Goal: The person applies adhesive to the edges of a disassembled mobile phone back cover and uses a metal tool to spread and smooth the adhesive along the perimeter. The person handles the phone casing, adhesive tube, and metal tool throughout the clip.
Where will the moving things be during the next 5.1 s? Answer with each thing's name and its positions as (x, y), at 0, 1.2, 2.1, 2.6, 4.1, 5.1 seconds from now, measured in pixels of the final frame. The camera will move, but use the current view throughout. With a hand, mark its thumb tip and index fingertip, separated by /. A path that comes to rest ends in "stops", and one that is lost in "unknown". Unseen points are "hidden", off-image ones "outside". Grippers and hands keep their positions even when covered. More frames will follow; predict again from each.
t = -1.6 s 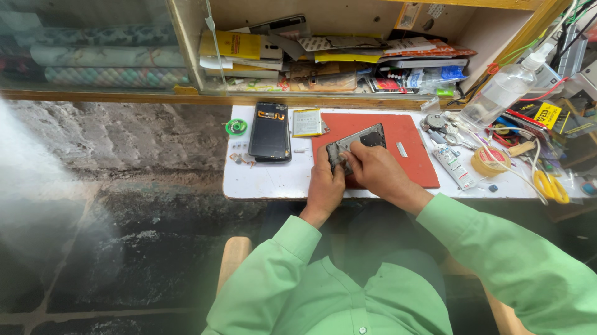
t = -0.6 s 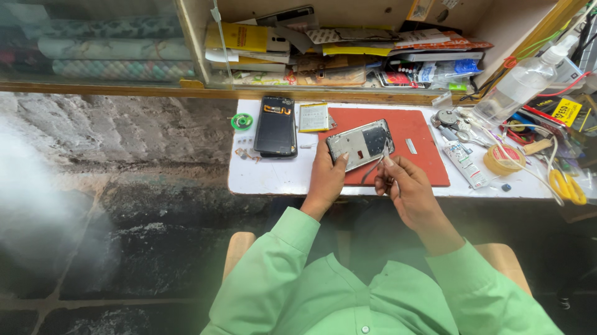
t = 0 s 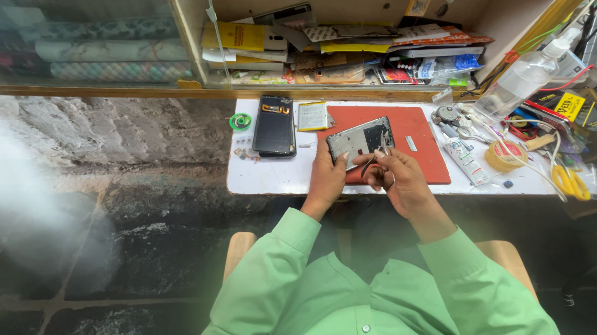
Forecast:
small metal nippers: (376, 161) (354, 144) (354, 144) (353, 145) (402, 175) (432, 224)
left hand: (346, 153)/(337, 137) (344, 155)/(336, 138) (344, 155)/(339, 140) (344, 157)/(338, 141) (337, 147)/(337, 133) (335, 143)/(340, 134)
right hand: (379, 152)/(364, 159) (353, 150)/(365, 155) (349, 151)/(367, 158) (348, 152)/(365, 158) (407, 178)/(396, 187) (440, 232)/(429, 239)

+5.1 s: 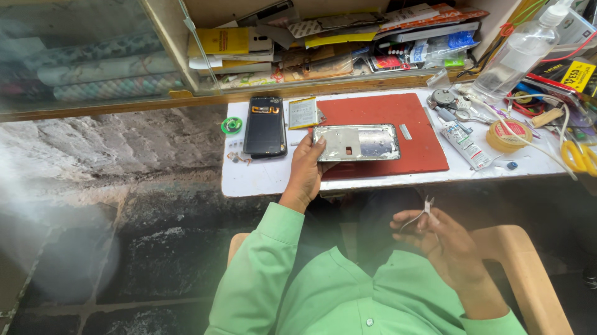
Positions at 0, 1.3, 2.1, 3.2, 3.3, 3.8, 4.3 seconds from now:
small metal nippers: (424, 212) (397, 154) (338, 127) (332, 126) (333, 127) (337, 130) (344, 144)
left hand: (322, 138)/(327, 129) (329, 142)/(325, 124) (329, 143)/(327, 128) (328, 145)/(327, 128) (328, 145)/(327, 128) (329, 143)/(327, 128) (322, 139)/(336, 140)
right hand: (433, 219)/(422, 228) (391, 158)/(396, 157) (343, 132)/(350, 129) (337, 129)/(352, 131) (338, 128)/(352, 132) (338, 133)/(353, 132) (343, 150)/(358, 145)

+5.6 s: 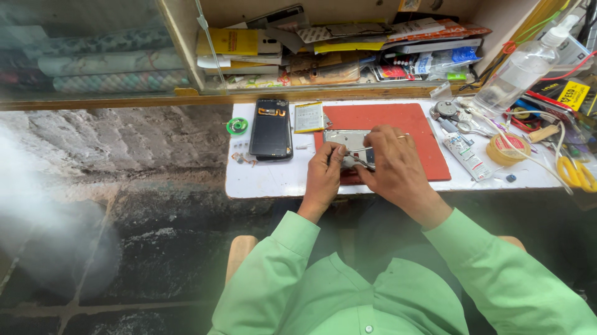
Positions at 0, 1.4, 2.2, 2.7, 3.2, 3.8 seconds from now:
small metal nippers: (359, 159) (352, 136) (356, 134) (366, 135) (364, 155) (362, 154)
left hand: (343, 146)/(347, 155) (343, 150)/(326, 123) (343, 151)/(327, 124) (345, 150)/(342, 136) (344, 147)/(343, 147) (340, 146)/(342, 149)
right hand: (361, 167)/(368, 144) (366, 146)/(368, 138) (374, 145)/(366, 132) (375, 148)/(366, 136) (372, 149)/(364, 144) (380, 155)/(360, 145)

